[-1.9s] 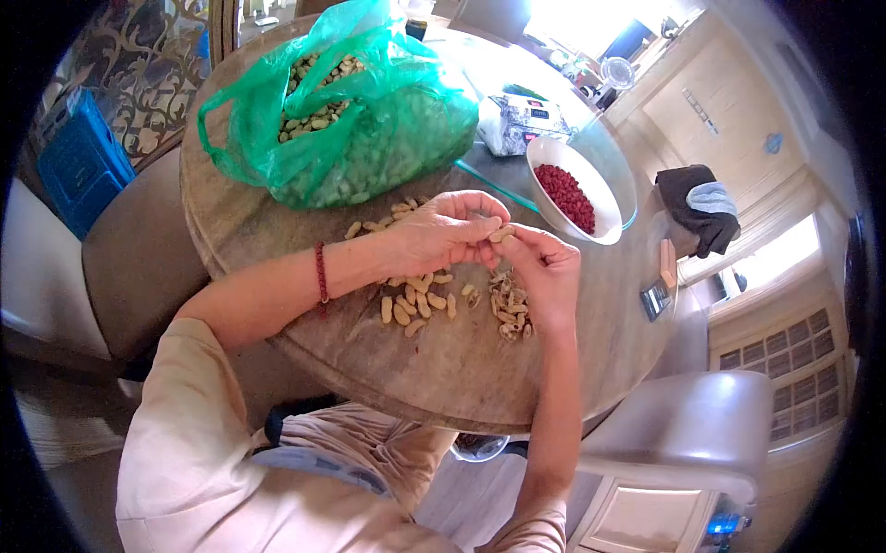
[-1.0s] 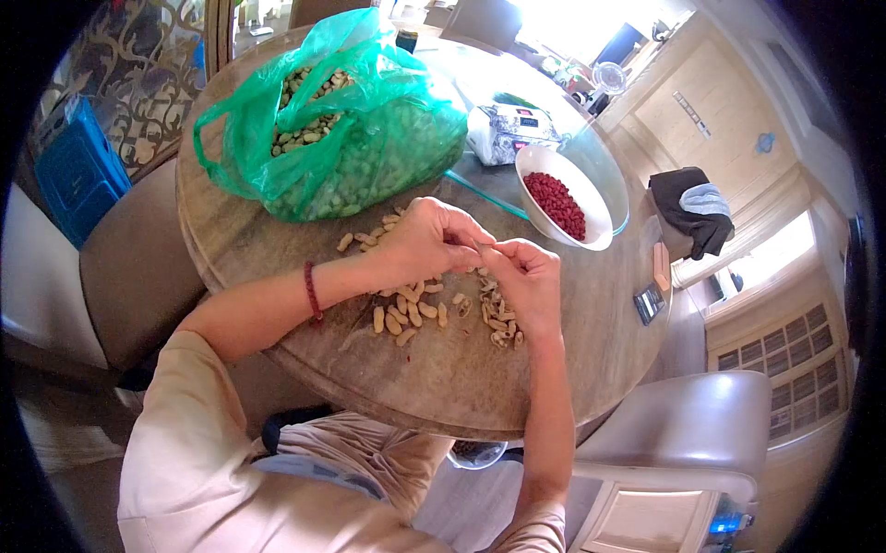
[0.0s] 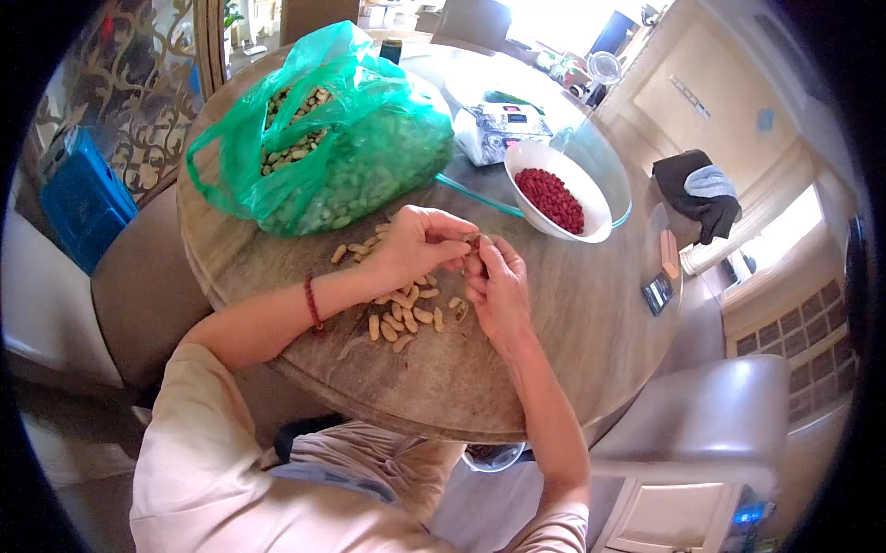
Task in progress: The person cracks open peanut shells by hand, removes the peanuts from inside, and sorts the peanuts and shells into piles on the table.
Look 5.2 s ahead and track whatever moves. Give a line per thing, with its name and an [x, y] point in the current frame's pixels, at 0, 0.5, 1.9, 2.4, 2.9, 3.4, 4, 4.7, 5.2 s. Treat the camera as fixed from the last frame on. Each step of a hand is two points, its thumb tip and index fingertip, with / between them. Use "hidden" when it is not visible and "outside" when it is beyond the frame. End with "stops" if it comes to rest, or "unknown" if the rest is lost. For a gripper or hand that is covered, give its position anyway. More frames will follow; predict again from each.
peanut pod: [438, 319] [438, 319] [438, 319] [438, 319] hidden hidden [484, 261] [477, 246] [472, 252]
left hand: [469, 249]/[477, 239] [466, 248]/[478, 230] [465, 248]/[470, 229] [470, 294]/[481, 276] [446, 325]/[448, 305] [461, 300]/[463, 290] [476, 263]/[478, 254] [475, 253]/[480, 242] [472, 259]/[474, 254]
right hand: [486, 238]/[474, 242] [493, 238]/[478, 233] [463, 305]/[463, 297] [553, 245]/[548, 249] [476, 307]/[476, 295] [520, 282]/[521, 276] [496, 269]/[494, 261] [478, 260]/[482, 253] [481, 269]/[482, 251]

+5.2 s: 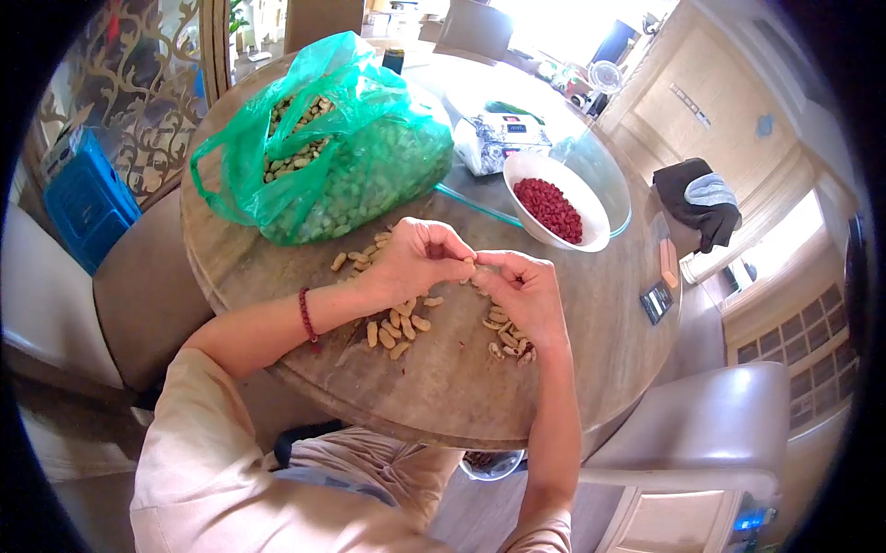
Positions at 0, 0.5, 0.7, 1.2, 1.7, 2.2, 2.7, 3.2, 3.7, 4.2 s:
peanut pod: [469, 261] [478, 265] [474, 265] [471, 256] [472, 250] [471, 239] [473, 247] [476, 252] [474, 259] hidden
left hand: [469, 268]/[471, 263] [477, 274]/[481, 263] [472, 274]/[479, 263] [471, 266]/[477, 255] [467, 246]/[470, 237] [467, 242]/[470, 231] [466, 238]/[472, 235] [471, 252]/[478, 245] [472, 262]/[474, 255] [444, 301]/[444, 288]
right hand: [479, 277]/[479, 260] [487, 268]/[488, 263] [485, 269]/[484, 265] [480, 255]/[476, 260] [491, 253]/[477, 254] [510, 255]/[497, 244] [505, 286]/[504, 287] [482, 268]/[486, 266] [497, 265]/[500, 264] [566, 247]/[559, 253]

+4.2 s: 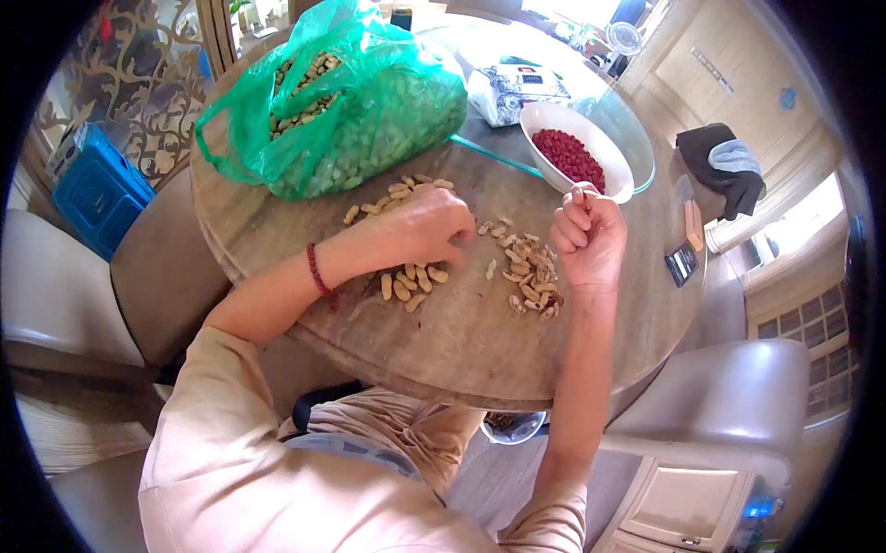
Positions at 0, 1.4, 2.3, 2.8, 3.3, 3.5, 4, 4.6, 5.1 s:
peanut pod: hidden [498, 211] [488, 207] [489, 209] [489, 210] [490, 204] [485, 199] [498, 207] hidden
handful of red peanut kernels: hidden hidden hidden hidden hidden hidden hidden [505, 232] [557, 220]
left hand: [461, 251]/[461, 238] [493, 227]/[505, 204] [485, 213]/[489, 204] [487, 215]/[493, 209] [482, 204]/[487, 202] [479, 196]/[486, 195] [478, 203]/[482, 190] [489, 205]/[492, 193] [490, 240]/[513, 218]
right hand: [588, 193]/[581, 199] [495, 210]/[501, 218] [498, 204]/[494, 212] [494, 204]/[492, 216] [498, 204]/[490, 216] [501, 197]/[489, 209] [500, 195]/[486, 204] [514, 193]/[493, 211] [569, 188]/[544, 187]

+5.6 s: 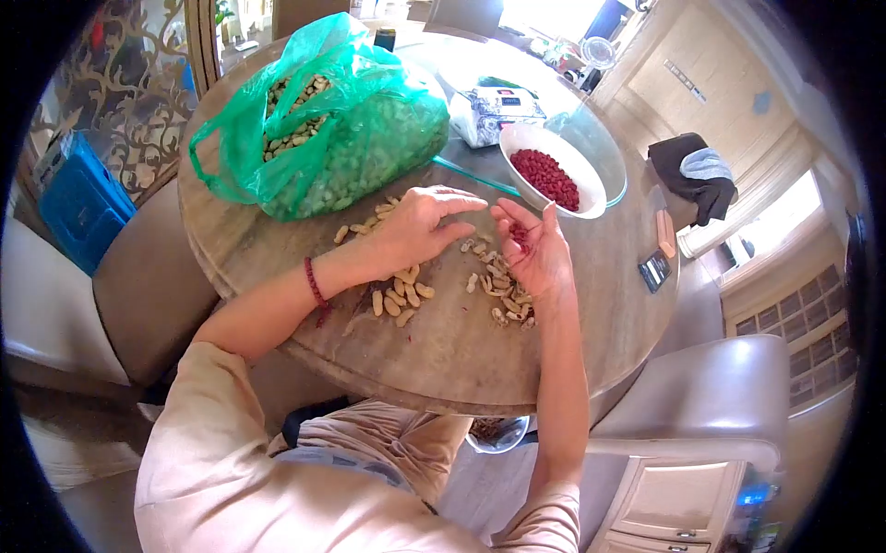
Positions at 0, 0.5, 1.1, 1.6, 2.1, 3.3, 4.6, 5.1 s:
pile of unshelled peanuts: [395, 281] [395, 281] [395, 281] [386, 263] [385, 248] [425, 275] stops
handful of red peanut kernels: [521, 236] [564, 214] hidden hidden hidden hidden hidden hidden
left hand: [469, 230]/[486, 203] [461, 209]/[473, 183] [441, 204]/[453, 186] [411, 187]/[415, 183] [438, 212]/[434, 211] [462, 228]/[441, 230] [460, 239]/[456, 234] [457, 244]/[452, 240]
right hand: [554, 202]/[501, 203] [599, 196]/[556, 181] [632, 163]/[600, 152] [420, 281]/[422, 260] [376, 317]/[356, 286] [486, 285]/[488, 270] [504, 334]/[520, 276] [482, 308]/[485, 272]

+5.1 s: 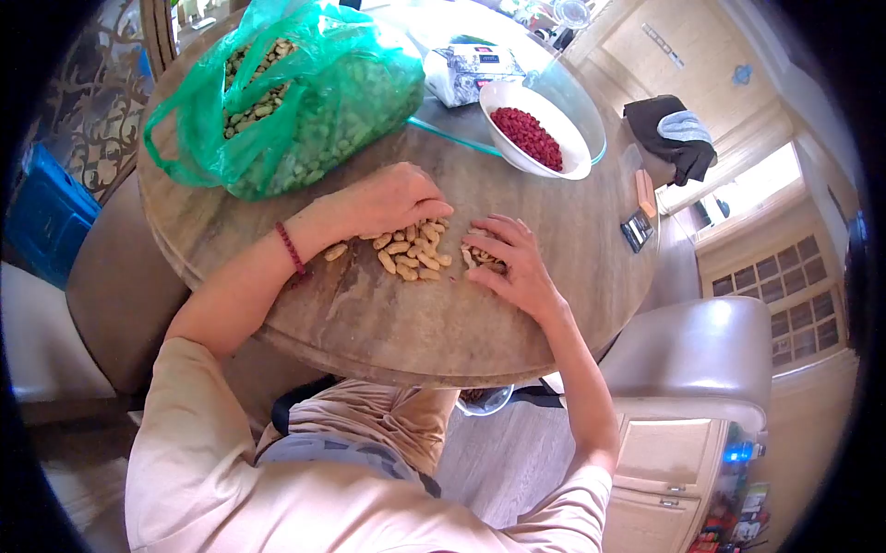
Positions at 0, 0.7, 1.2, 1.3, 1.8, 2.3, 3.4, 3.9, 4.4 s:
pile of unshelled peanuts: [408, 247] [408, 247] [408, 247] [408, 247] [408, 247] [408, 247] [398, 237] [404, 238] [432, 225]
pile of empty peanut shells: [486, 256] [554, 234] [622, 372] [591, 390] hidden hidden hidden hidden hidden
left hand: [441, 211]/[434, 206] [444, 213]/[443, 203] [449, 213]/[453, 197] [451, 218]/[457, 200] [449, 217]/[458, 200] [448, 217]/[461, 195] [374, 242]/[379, 168] [380, 295]/[397, 182] [451, 263]/[464, 218]
right hand: [470, 276]/[471, 238] [547, 228]/[544, 234] [641, 354]/[635, 362] [609, 375]/[604, 379] [522, 363]/[519, 364] [513, 376]/[512, 378] [547, 335]/[548, 327] [563, 365]/[566, 359] [555, 372]/[559, 365]

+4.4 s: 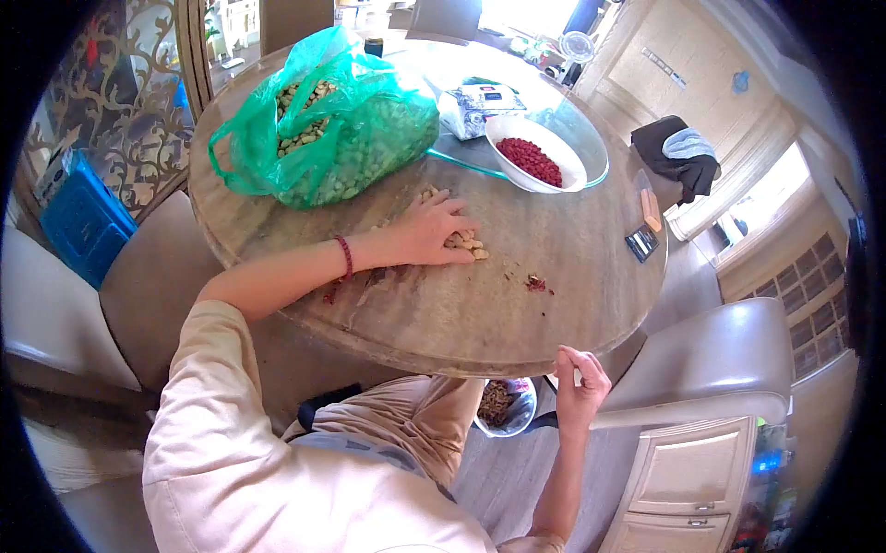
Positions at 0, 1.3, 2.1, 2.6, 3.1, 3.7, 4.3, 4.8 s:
peanut pod: hidden [503, 215] [506, 235] [500, 233] [498, 228] [499, 234] [500, 230] [499, 223]
pile of unshelled peanuts: [448, 234] [420, 206] stops
left hand: [464, 265]/[475, 227] [495, 224]/[496, 214] [495, 242]/[502, 228] [494, 240]/[498, 230] [495, 231]/[493, 228] [491, 241]/[495, 236] [492, 219]/[497, 216] [493, 226]/[498, 212]
right hand: [562, 357]/[565, 349] [506, 222]/[506, 212] [503, 236]/[514, 239] [502, 233]/[505, 233] [504, 230]/[500, 230] [499, 232]/[493, 236] [509, 224]/[500, 228] [511, 224]/[500, 221]

